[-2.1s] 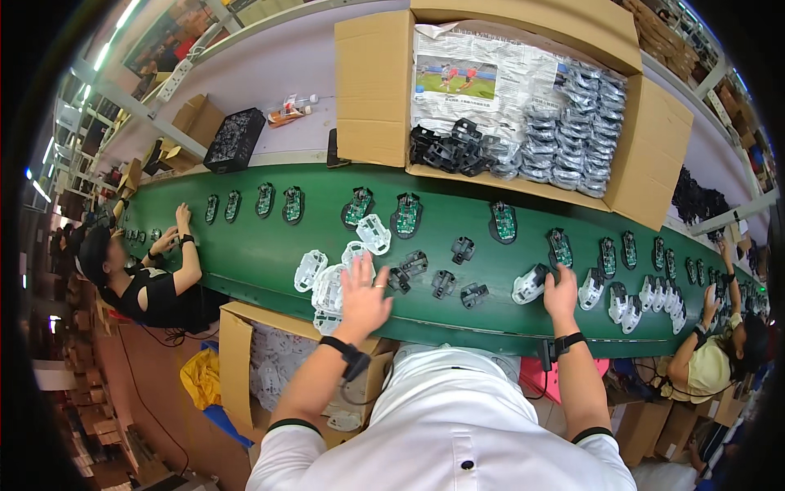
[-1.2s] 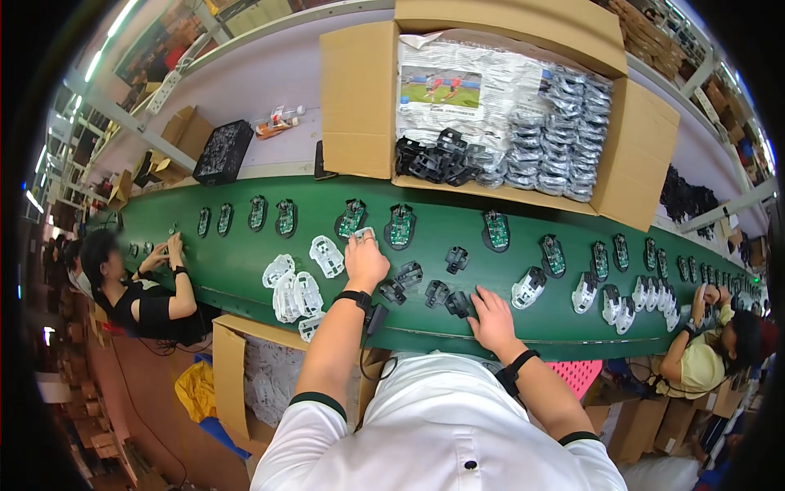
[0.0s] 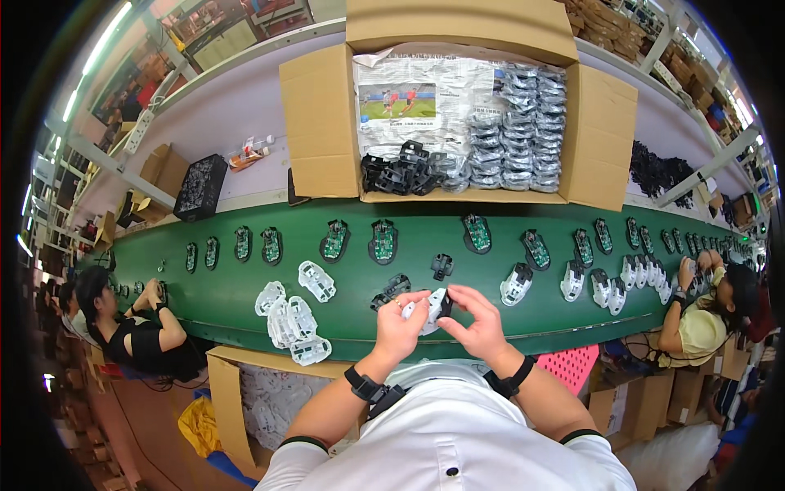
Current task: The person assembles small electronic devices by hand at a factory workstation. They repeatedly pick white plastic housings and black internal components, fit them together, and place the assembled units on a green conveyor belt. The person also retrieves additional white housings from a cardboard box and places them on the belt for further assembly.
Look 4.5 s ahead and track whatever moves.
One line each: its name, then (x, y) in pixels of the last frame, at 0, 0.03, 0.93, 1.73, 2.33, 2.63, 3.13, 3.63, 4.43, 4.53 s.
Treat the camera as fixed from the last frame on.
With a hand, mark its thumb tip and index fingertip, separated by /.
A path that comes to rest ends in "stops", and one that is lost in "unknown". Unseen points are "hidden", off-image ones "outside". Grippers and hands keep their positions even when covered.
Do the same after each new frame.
white mouse housing: (427, 309) (426, 310) (425, 309) (515, 288) stops
white mouse housing: (316, 280) (316, 280) (316, 280) (321, 270) (342, 276) (360, 275) (431, 292) (426, 300) (429, 306) (423, 307)
black plastic insert: (445, 304) (447, 304) (443, 311) (513, 269) stops
black plastic insert: (442, 265) (442, 265) (442, 265) (452, 262) (452, 272) (452, 278) (452, 292) (444, 303) stops
left hand: (425, 301)/(429, 293) (426, 302)/(430, 294) (435, 302)/(431, 301) (346, 290)/(329, 264) (345, 289)/(338, 264) (366, 285)/(349, 274) (436, 301)/(428, 285) (433, 309)/(424, 295) (436, 307)/(432, 297) (433, 299)/(431, 300)
right hand: (442, 322)/(452, 286) (441, 322)/(450, 285) (452, 321)/(448, 310) (454, 273)/(455, 258) (471, 302)/(468, 277) (465, 303)/(468, 276) (442, 318)/(450, 276) (437, 328)/(447, 290) (443, 319)/(443, 295) (449, 313)/(445, 300)

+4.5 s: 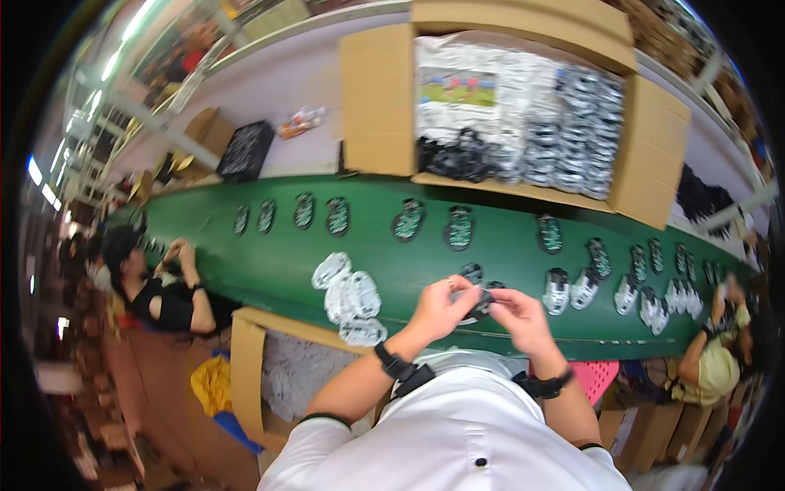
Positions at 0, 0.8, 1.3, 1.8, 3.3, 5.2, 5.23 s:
white mouse housing: (466, 298) (517, 286) (547, 279) stops
white mouse housing: (362, 331) (362, 331) (325, 284) (380, 279) (435, 286) (522, 287) (522, 286)
white mouse housing: (363, 293) (363, 293) (363, 293) (363, 293) (363, 293) (311, 280) (309, 280)
black plastic insert: (483, 300) (524, 277) (551, 261) stops
black plastic insert: (490, 291) (490, 291) (504, 289) (508, 308) (494, 297) (525, 271) (524, 269)
left hand: (477, 292)/(475, 293) (370, 332)/(364, 293) (341, 299)/(327, 281) (380, 292)/(372, 279) (431, 283)/(433, 271) (355, 278)/(343, 257) (342, 282)/(329, 259)
right hand: (491, 308)/(488, 295) (527, 279)/(528, 265) (520, 280)/(509, 281) (504, 316)/(515, 322) (486, 322)/(502, 283) (539, 268)/(541, 271) (539, 268)/(542, 269)

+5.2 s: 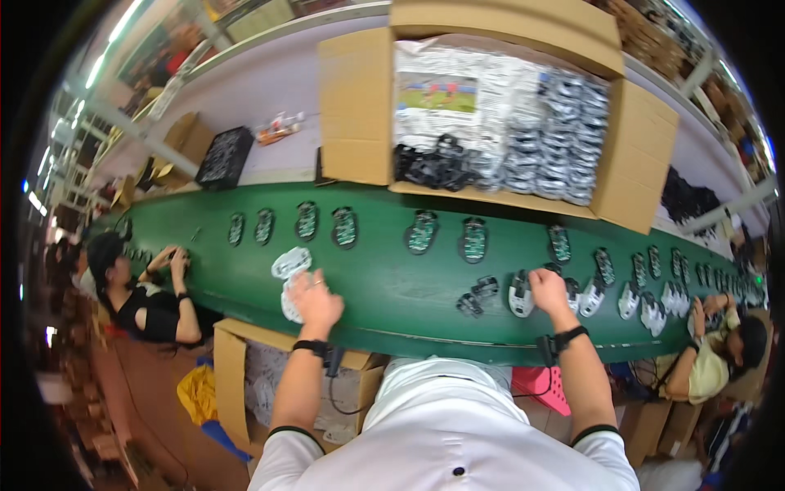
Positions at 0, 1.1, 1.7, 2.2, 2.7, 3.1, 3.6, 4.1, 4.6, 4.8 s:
white mouse housing: (520, 297) (539, 297) stops
white mouse housing: (294, 293) (411, 296) (436, 310) (446, 300) (475, 299) (528, 279) stops
white mouse housing: (291, 263) (291, 263) (291, 263) (291, 263) (291, 263) (291, 263) (296, 260) (318, 252) (423, 288) (432, 296)
white mouse housing: (302, 306) (302, 306) (302, 306) (302, 306) (302, 306) (288, 303) (276, 296) stops
black plastic insert: (521, 280) (542, 279) stops
black plastic insert: (486, 288) (487, 289) (462, 308) (467, 300) (482, 282) (534, 262) stops
black plastic insert: (470, 304) (470, 304) (470, 304) (470, 304) (470, 304) (475, 312) (470, 301) (468, 302) (468, 288) (457, 293)
left hand: (329, 295)/(315, 270) (416, 297)/(407, 272) (451, 321)/(445, 294) (454, 297)/(450, 287) (433, 287)/(421, 273) (311, 313)/(297, 301) (317, 278)/(296, 250) (334, 266)/(319, 261) (427, 289)/(425, 277) (436, 298)/(434, 282)
right hand: (533, 276)/(536, 276) (477, 296)/(491, 275) (451, 327)/(459, 289) (451, 315)/(462, 288) (493, 275)/(489, 277) (490, 317)/(491, 296) (476, 310)/(489, 295) (472, 318)/(472, 290) (463, 301)/(472, 279) (457, 314)/(463, 278)

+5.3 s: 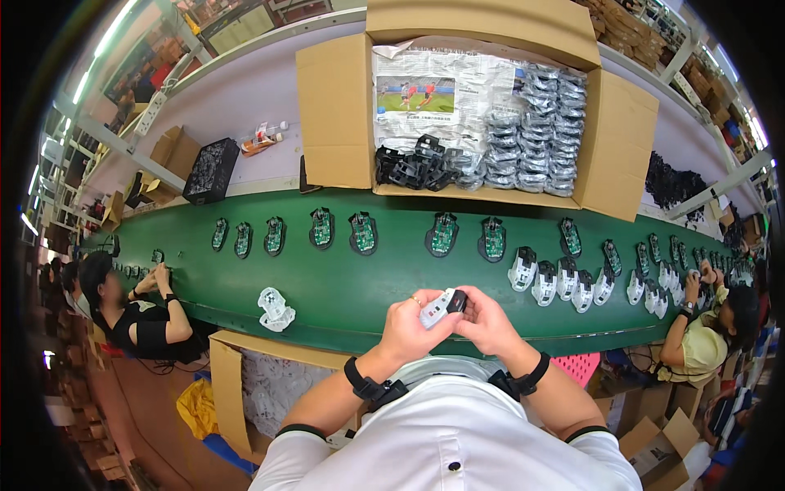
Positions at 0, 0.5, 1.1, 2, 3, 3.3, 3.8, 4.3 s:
white mouse housing: (437, 309) (433, 314) (454, 305) stops
white mouse housing: (273, 306) (273, 306) (277, 308) (295, 284) (360, 277) (416, 304) (403, 311) (400, 336)
black plastic insert: (457, 301) (439, 304) (465, 286) stops
black plastic insert: hidden hidden hidden (489, 298) (489, 298) (461, 302) (430, 308) (431, 325)
left hand: (453, 316)/(443, 296) (432, 283)/(430, 300) (297, 323)/(273, 314) (311, 296)/(295, 289) (363, 287)/(353, 266) (414, 315)/(418, 285) (422, 317)/(418, 292) (434, 346)/(422, 313)
right hand: (448, 323)/(449, 292) (448, 306)/(445, 303) (443, 210)/(442, 184) (485, 310)/(498, 288) (483, 309)/(493, 291) (453, 327)/(464, 290) (427, 334)/(435, 296) (425, 344)/(428, 296)

